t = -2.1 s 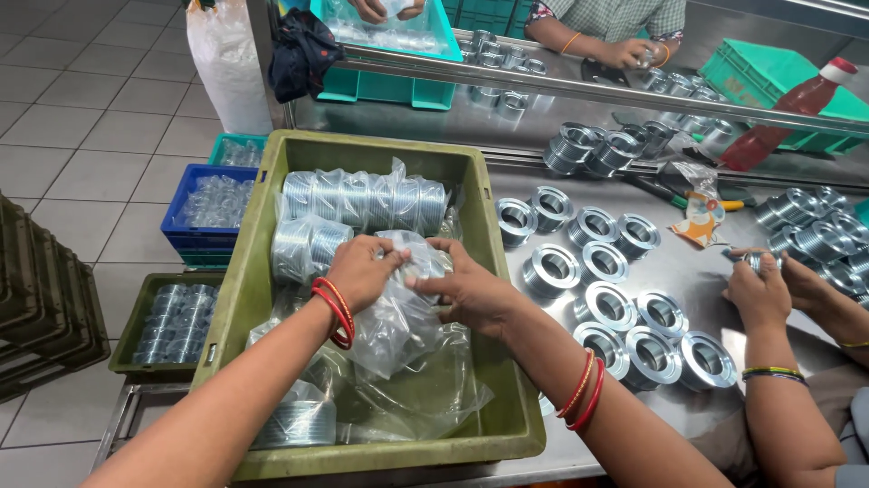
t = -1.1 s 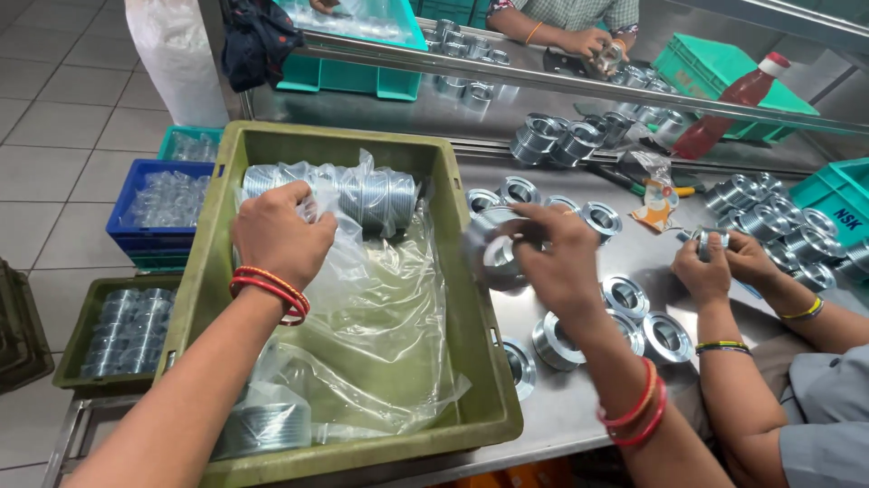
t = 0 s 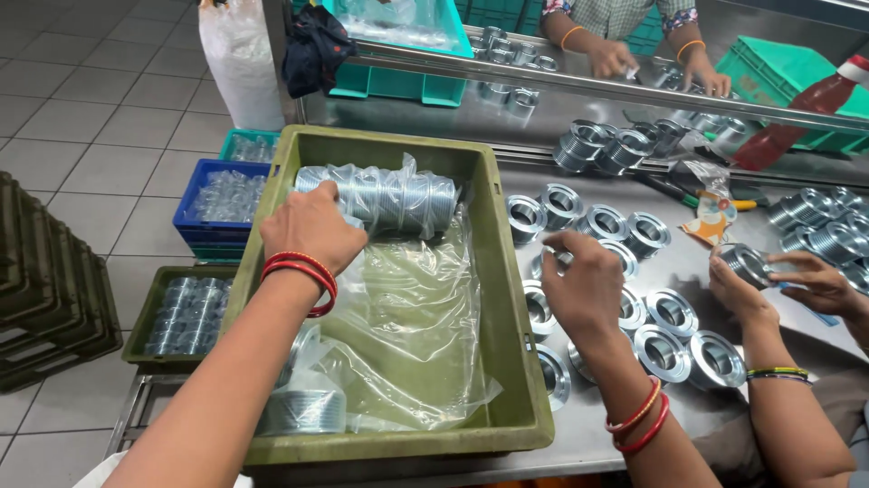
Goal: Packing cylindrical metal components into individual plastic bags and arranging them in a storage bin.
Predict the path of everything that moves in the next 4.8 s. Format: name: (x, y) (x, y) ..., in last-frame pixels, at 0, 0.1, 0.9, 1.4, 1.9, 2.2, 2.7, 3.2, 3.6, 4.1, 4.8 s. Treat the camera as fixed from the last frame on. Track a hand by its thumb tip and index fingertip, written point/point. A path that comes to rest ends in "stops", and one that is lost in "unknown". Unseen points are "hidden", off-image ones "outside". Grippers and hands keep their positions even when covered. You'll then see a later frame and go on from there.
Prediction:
threaded metal ring: hidden hidden hidden (417, 275) (417, 290) (420, 285) (436, 316) (549, 216) (523, 226) (512, 236) (509, 242)
bunch of clear plastic bags: (346, 278) (347, 278) (354, 288) (392, 292) (390, 309) (395, 297) (381, 265) (374, 271) (368, 277) (375, 290) (371, 292)
left hand: (343, 231)/(335, 204) (352, 230)/(330, 215) (375, 256)/(342, 242) (432, 298)/(383, 277) (394, 260)/(384, 258) (401, 237)/(388, 245) (377, 209)/(363, 212) (381, 220)/(369, 216) (393, 230)/(376, 223) (394, 236)/(377, 227) (396, 239)/(377, 228)
right hand: (544, 259)/(544, 247) (505, 251)/(503, 236) (410, 300)/(411, 273) (442, 285)/(428, 243) (420, 305)/(425, 259) (427, 312)/(427, 258) (449, 299)/(447, 281) (571, 204)/(558, 175) (535, 223)/(532, 209) (496, 229)/(517, 219) (523, 232)/(530, 207)

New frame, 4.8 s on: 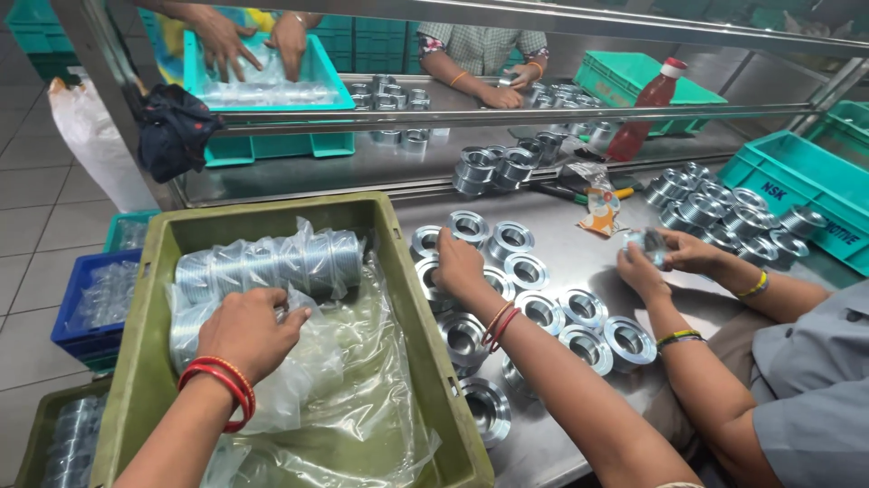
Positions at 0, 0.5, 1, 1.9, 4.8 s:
bunch of clear plastic bags: (288, 373) (289, 374) (290, 367) (280, 377) outside
threaded metal ring: (511, 241) (511, 241) (519, 237) (578, 252) hidden
threaded metal ring: (468, 228) (468, 228) (468, 228) (534, 242) hidden
left hand: (306, 311)/(285, 302) (306, 313)/(284, 307) (305, 311)/(280, 310) (301, 309)/(279, 303) outside
right hand: (443, 268)/(444, 244) (457, 250)/(465, 236) (476, 254)/(483, 237) (518, 257)/(533, 243) unknown

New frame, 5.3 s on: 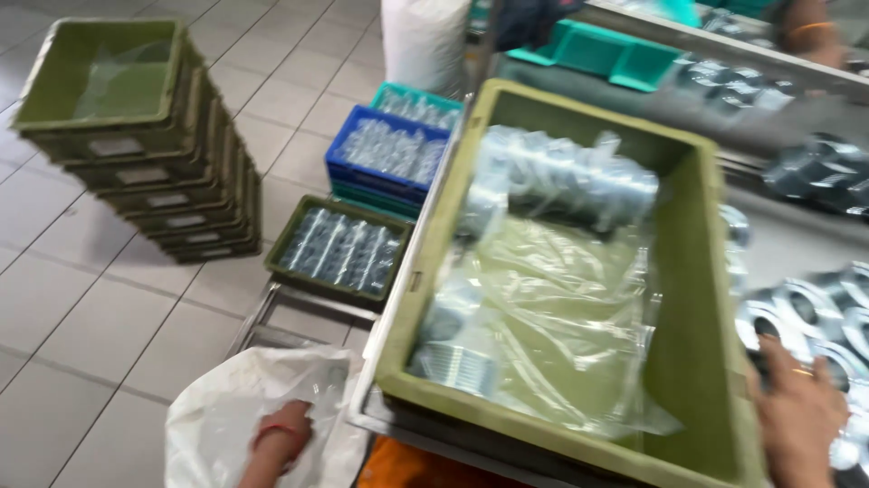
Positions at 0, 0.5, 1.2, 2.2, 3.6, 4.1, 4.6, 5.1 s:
threaded metal ring: (479, 206) (479, 206) hidden (616, 255) (778, 246) (781, 257) stops
threaded metal ring: (635, 190) (635, 190) (635, 190) (635, 190) (635, 190) (635, 190) (606, 207) (590, 259)
bunch of clear plastic bags: hidden hidden hidden (605, 258) (539, 205) (540, 213) (539, 232) (563, 254)
left hand: (306, 424)/(308, 412) (560, 196)/(545, 178) (546, 255)/(521, 226) (591, 224)/(570, 233) (550, 222)/(538, 189) (557, 213)/(563, 193) (556, 206)/(556, 186) (587, 254)/(555, 219)
right hand: (746, 372)/(769, 346) (770, 376)/(786, 355) (591, 329)/(584, 293) (644, 252)/(643, 235) (807, 241)/(813, 239) (808, 209)/(817, 203) (641, 231)/(611, 164) (597, 252)/(625, 226)

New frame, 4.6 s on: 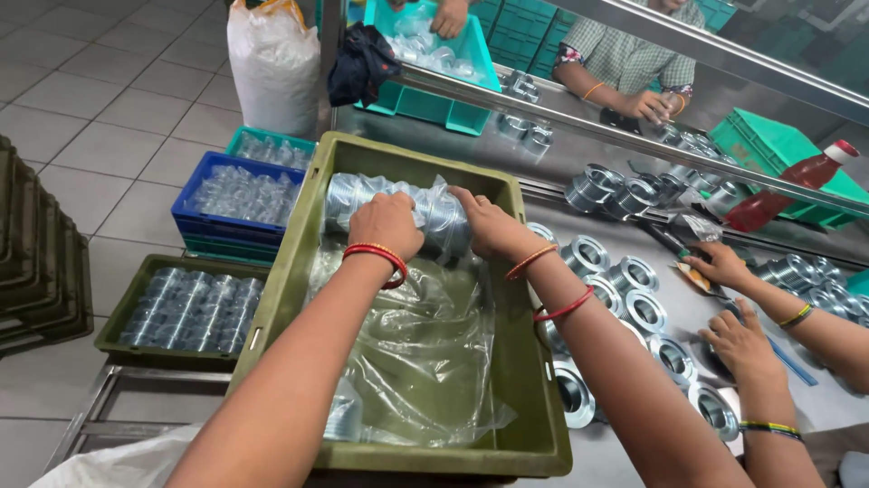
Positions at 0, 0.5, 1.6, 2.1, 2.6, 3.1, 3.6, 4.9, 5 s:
threaded metal ring: (454, 225) (443, 268) (444, 261) (444, 265) (435, 270) (480, 250) (559, 199) hidden hidden
bunch of clear plastic bags: (396, 251) (422, 268) (423, 275) (426, 283) (399, 256) (393, 251) (406, 230) (390, 251) (393, 251)
left hand: (407, 227)/(406, 210) (439, 266)/(413, 239) (449, 229)/(452, 235) (441, 236)/(431, 235) (402, 210)/(397, 192) (392, 197)/(389, 168) (429, 209)/(412, 188) (408, 232)/(410, 218) (409, 230)/(410, 214)
right hand: (482, 242)/(452, 189) (446, 263)/(468, 239) (471, 259)/(477, 227) (450, 258)/(453, 245) (443, 281)/(443, 266) (504, 247)/(508, 215) (576, 190)/(584, 188) (546, 176)/(551, 169) (493, 187)/(493, 178)

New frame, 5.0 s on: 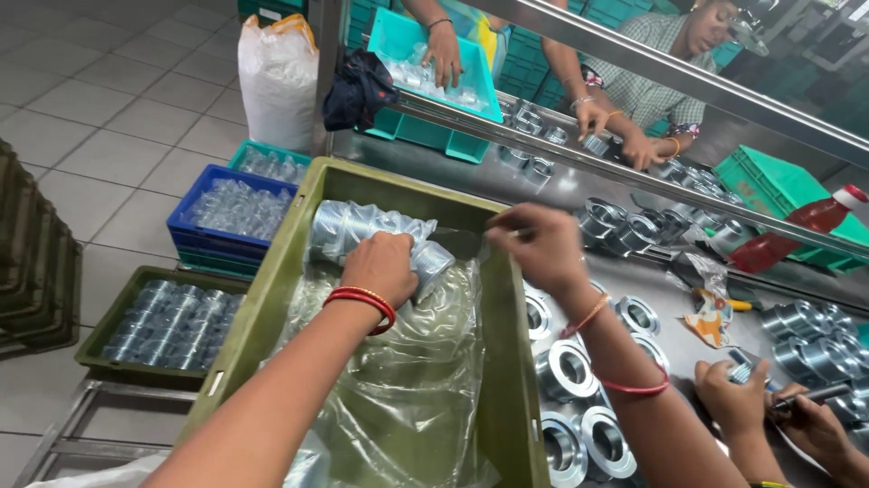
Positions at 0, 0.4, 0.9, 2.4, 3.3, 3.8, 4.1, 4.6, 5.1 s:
threaded metal ring: (430, 266) (413, 270) (428, 297) (550, 228) (515, 215) (517, 236) stops
threaded metal ring: (410, 233) (410, 233) (410, 233) (410, 233) (410, 233) (410, 233) (410, 233) (418, 243) (444, 247)
bunch of clear plastic bags: (384, 291) (393, 305) (405, 317) (400, 295) (397, 304) (388, 306) (388, 306) (386, 313) (408, 297)
left hand: (402, 271)/(405, 253) (409, 282)/(410, 258) (428, 275)/(418, 268) (393, 251)/(393, 237) (400, 268)/(400, 253) (398, 271)/(392, 240) (396, 266)/(382, 237) (409, 248)/(376, 249) (408, 226)/(388, 250)
right hand: (492, 232)/(492, 221) (420, 265)/(416, 256) (433, 296)/(447, 276) (540, 230)/(552, 195) (510, 220)/(519, 210) (531, 211)/(535, 205) (450, 199)/(451, 204) (441, 239)/(434, 248) (476, 243)/(462, 244)

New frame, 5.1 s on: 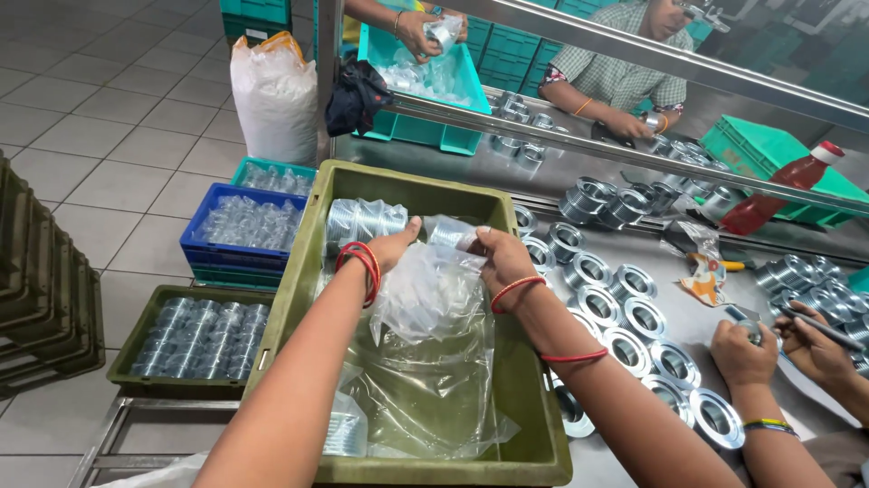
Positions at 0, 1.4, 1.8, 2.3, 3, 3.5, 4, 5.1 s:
threaded metal ring: (454, 236) (446, 261) (530, 267) (696, 309) (685, 330) hidden hidden hidden
bunch of clear plastic bags: (424, 289) (375, 253) (386, 263) (382, 274) (382, 275) (322, 186) outside outside
left hand: (418, 220)/(400, 246) (359, 190)/(341, 206) (380, 207)/(370, 218) (386, 213)/(371, 223) (379, 215)/(361, 221) (218, 114)/(235, 151) outside outside
right hand: (484, 229)/(471, 231) (446, 272)/(458, 260) (547, 265)/(543, 222) (718, 306)/(722, 298) (736, 315)/(725, 303) outside/(475, 442) (486, 451)/(480, 436) unknown

